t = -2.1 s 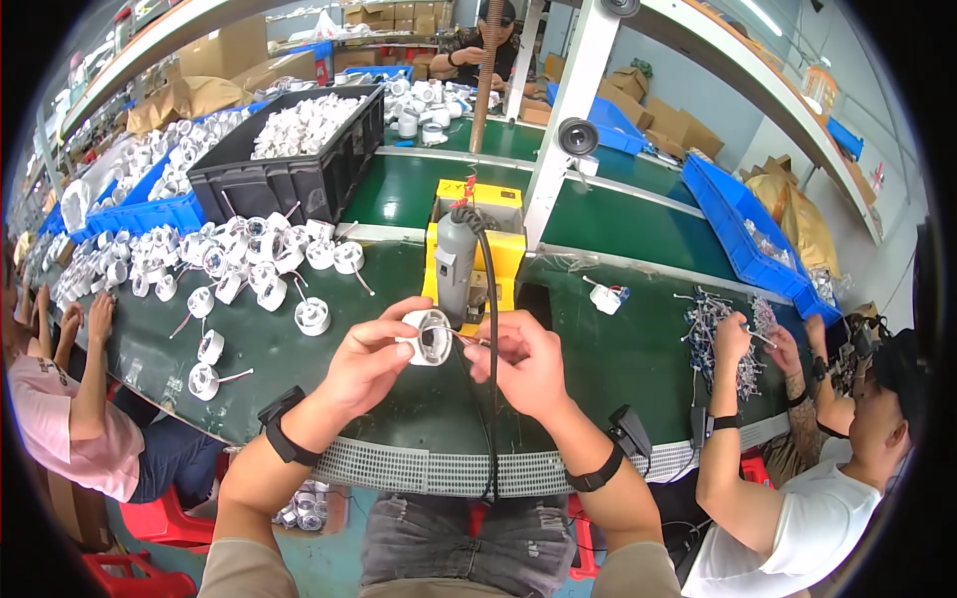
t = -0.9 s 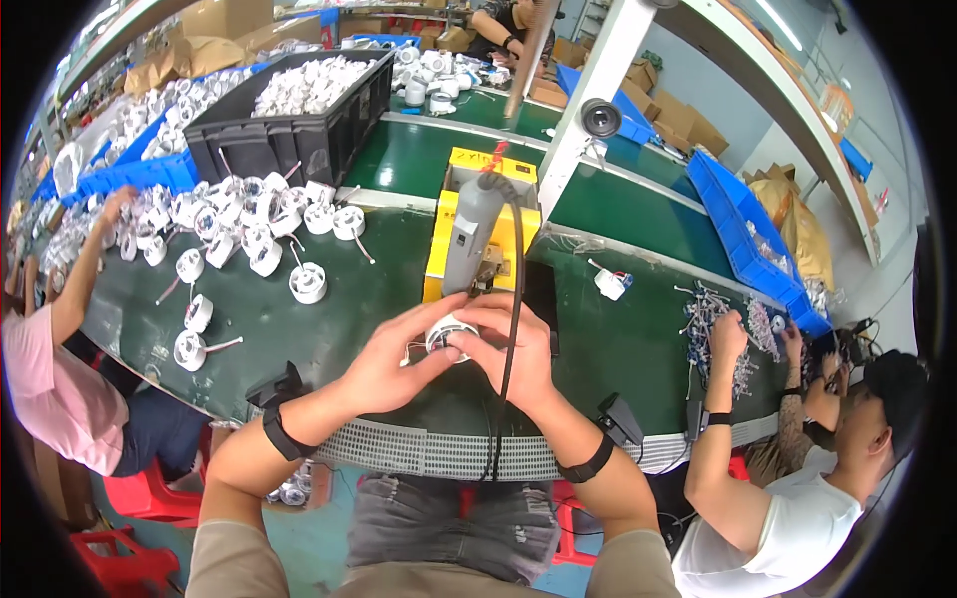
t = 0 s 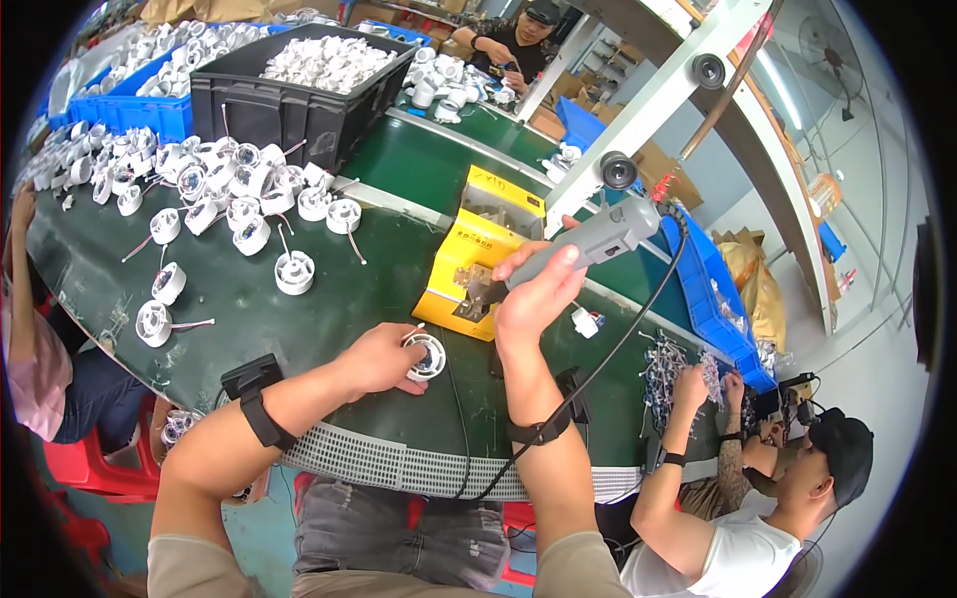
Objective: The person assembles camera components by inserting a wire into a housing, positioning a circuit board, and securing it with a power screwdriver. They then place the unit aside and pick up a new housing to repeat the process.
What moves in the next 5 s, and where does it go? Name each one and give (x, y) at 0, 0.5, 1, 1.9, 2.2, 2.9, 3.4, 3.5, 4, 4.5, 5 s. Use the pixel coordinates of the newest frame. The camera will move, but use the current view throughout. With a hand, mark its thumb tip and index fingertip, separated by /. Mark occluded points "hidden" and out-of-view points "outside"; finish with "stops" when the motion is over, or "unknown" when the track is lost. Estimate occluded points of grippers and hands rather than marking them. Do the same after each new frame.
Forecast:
white round camera housing with wire: (423, 356) (423, 355) (424, 354) (422, 353) (387, 318) (256, 213) stops
white round camera housing with wire: (585, 321) (585, 321) (585, 321) (585, 321) (585, 321) (541, 302) (443, 353) (441, 361) (441, 350) (409, 330) (427, 340)
grey power screwdriver: (583, 245) (584, 240) (576, 266) (524, 295) (500, 286) (500, 264) stops
small blue circuit board with wire: (600, 320) (600, 320) (600, 320) (600, 320) (600, 320) hidden hidden hidden (491, 384) (447, 389) hidden
left hand: (425, 350)/(433, 350) (424, 350)/(433, 350) (425, 347)/(434, 348) (424, 345)/(433, 344) (387, 315)/(389, 298) (435, 363)/(448, 342) (416, 346)/(438, 314) (421, 357)/(445, 320) (432, 346)/(446, 318) (390, 281)/(427, 311) (407, 295)/(435, 313)
right hand: (577, 246)/(564, 218) (575, 243)/(561, 216) (567, 272)/(547, 243) (508, 320)/(484, 274) (525, 303)/(504, 265) (516, 308)/(540, 308) (442, 372)/(469, 338) (463, 341)/(489, 303) (480, 346)/(471, 342) (443, 340)/(431, 352) (441, 342)/(437, 350)

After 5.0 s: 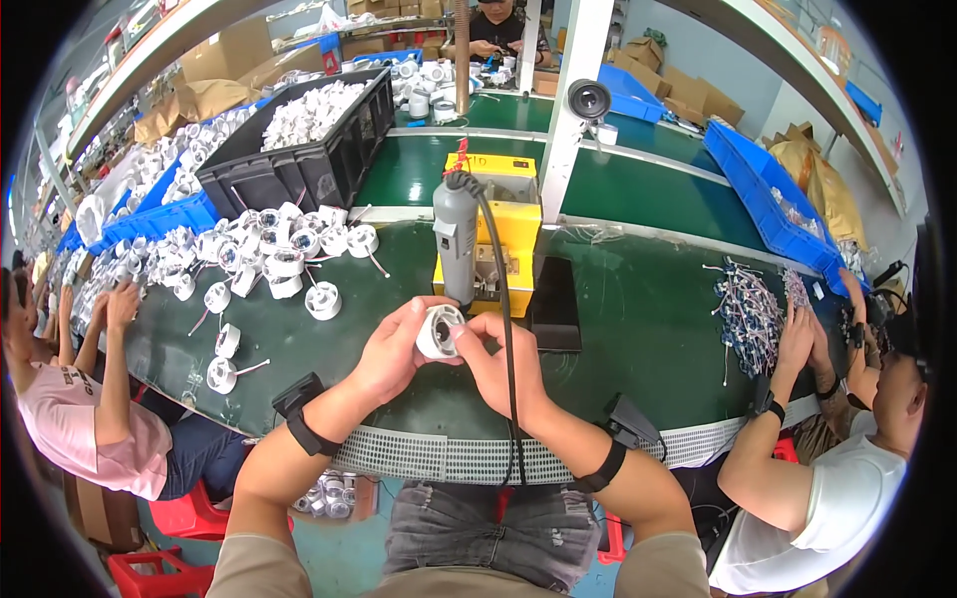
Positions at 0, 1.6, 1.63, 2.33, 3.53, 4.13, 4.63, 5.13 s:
white round camera housing with wire: (440, 332) (455, 337) (455, 340) (462, 346) (462, 342) (461, 345) (409, 307) (304, 249)
grey power screwdriver: (455, 239) (455, 239) (455, 239) (559, 184) (535, 234) (512, 249) (475, 265) (463, 242)
left hand: (416, 294)/(454, 305) (457, 336)/(465, 292) (458, 337)/(468, 300) (463, 339)/(467, 331) (461, 331)/(472, 325) (459, 331)/(471, 327) (406, 320)/(408, 289) (420, 343)/(415, 339)
right hand: (459, 331)/(462, 339) (473, 329)/(476, 308) (475, 324)/(480, 303) (532, 192)/(543, 174) (500, 251)/(505, 228) (469, 273)/(479, 249) (482, 280)/(489, 249) (647, 291)/(660, 281)

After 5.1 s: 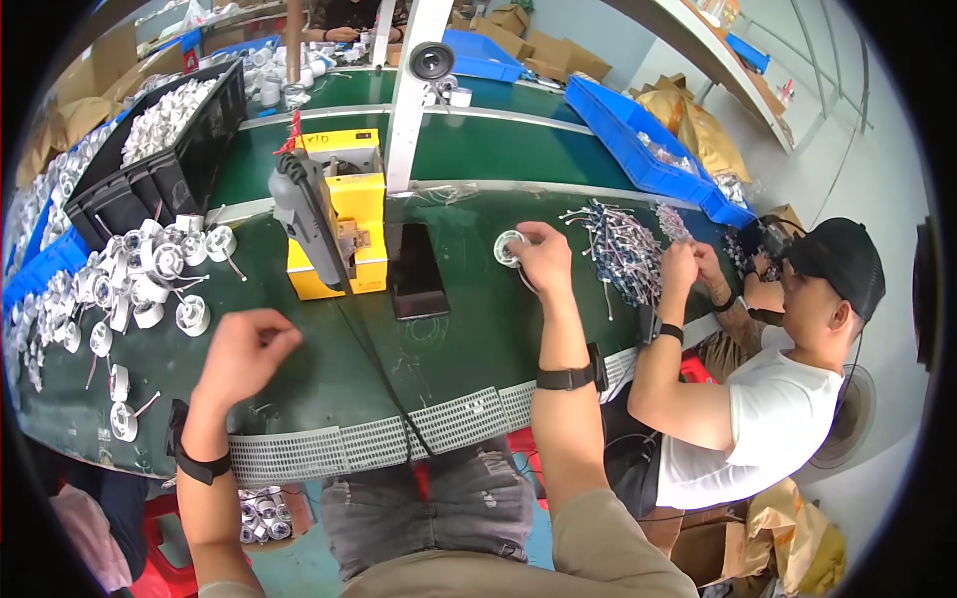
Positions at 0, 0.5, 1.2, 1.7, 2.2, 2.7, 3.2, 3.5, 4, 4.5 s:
white round camera housing with wire: (511, 248) (356, 358) (339, 341) (339, 344) (342, 345) (345, 346) (342, 346) (338, 345) (302, 327) (287, 315)
grey power screwdriver: (307, 224) (307, 224) (398, 163) (396, 164) (395, 166) (356, 216) (351, 216) (336, 217) (374, 196) (360, 190)
left hand: (291, 338)/(287, 335) (365, 360)/(368, 320) (346, 337)/(354, 328) (348, 339)/(354, 332) (351, 342)/(357, 326) (355, 347)/(359, 330) (352, 345)/(358, 328) (349, 342)/(355, 328) (312, 330)/(316, 304) (295, 318)/(296, 295)
right hand: (514, 243)/(526, 231) (367, 356)/(356, 337) (365, 176)/(390, 134) unknown

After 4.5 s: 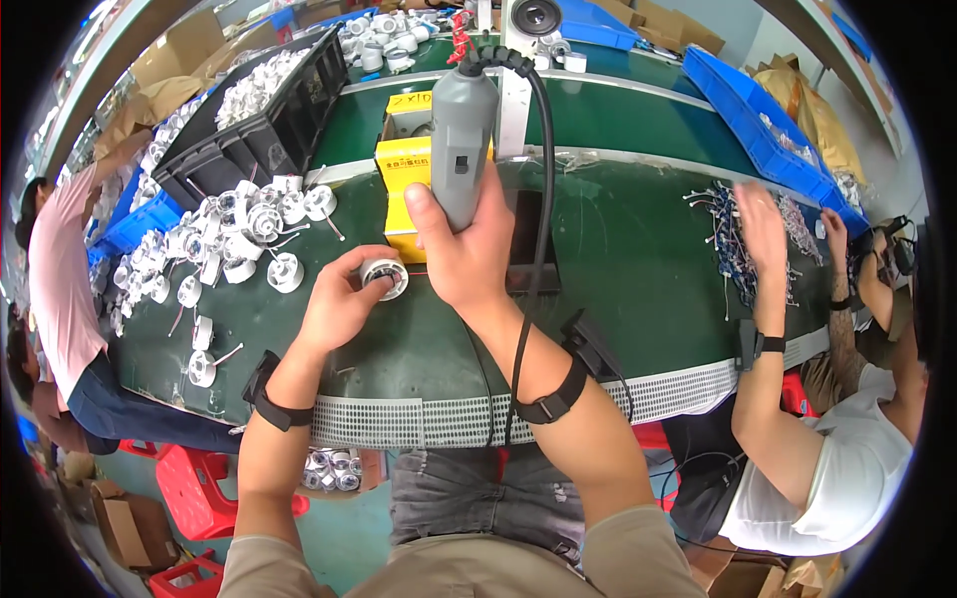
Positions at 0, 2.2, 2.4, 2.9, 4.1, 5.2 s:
white round camera housing with wire: (383, 278) (425, 316) stops
grey power screwdriver: (459, 149) (449, 162) (524, 120) (524, 104) (506, 170) (476, 178)
left hand: (392, 281)/(395, 259) (448, 315)/(460, 290) (451, 315)/(466, 292) (452, 311)/(464, 295) stops
right hand: (410, 190)/(438, 160) (404, 234)/(432, 168) (442, 163)/(485, 101) (451, 127)/(478, 102) (428, 214)/(448, 172) (411, 224)/(429, 185)

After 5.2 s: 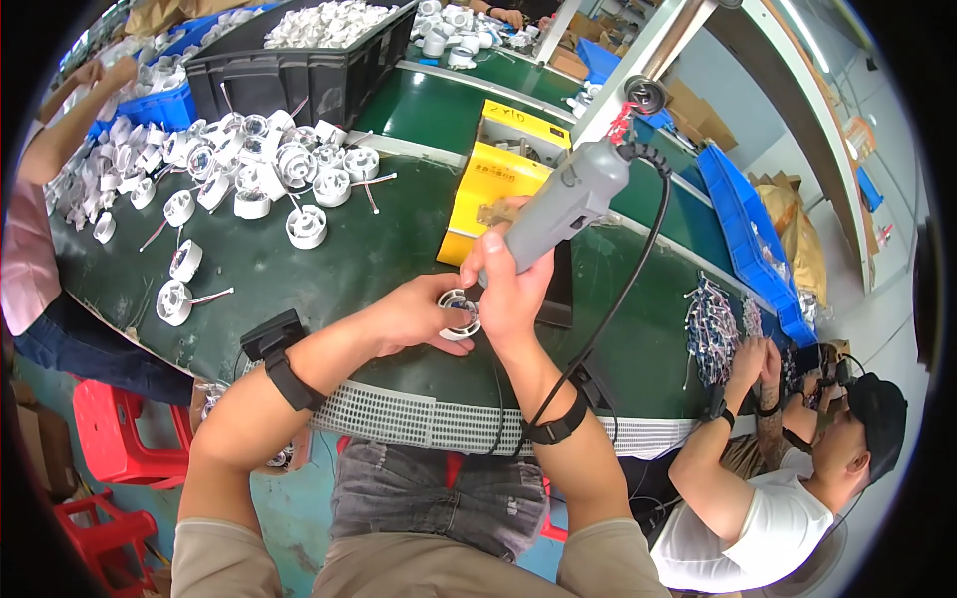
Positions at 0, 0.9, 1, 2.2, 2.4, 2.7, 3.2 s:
white round camera housing with wire: (458, 314) (277, 216) (266, 202) hidden hidden hidden hidden
grey power screwdriver: (556, 212) (511, 189) (502, 181) (464, 197) (472, 193) (466, 197) (485, 185)
left hand: (474, 316)/(479, 299) (340, 236)/(328, 203) (323, 230)/(307, 204) (420, 317)/(427, 300) stops
right hand: (493, 232)/(512, 202) (477, 222)/(510, 194) (471, 219)/(507, 190) (435, 245)/(440, 219) (444, 239)/(439, 216) (435, 242)/(442, 209) (457, 235)/(446, 209)

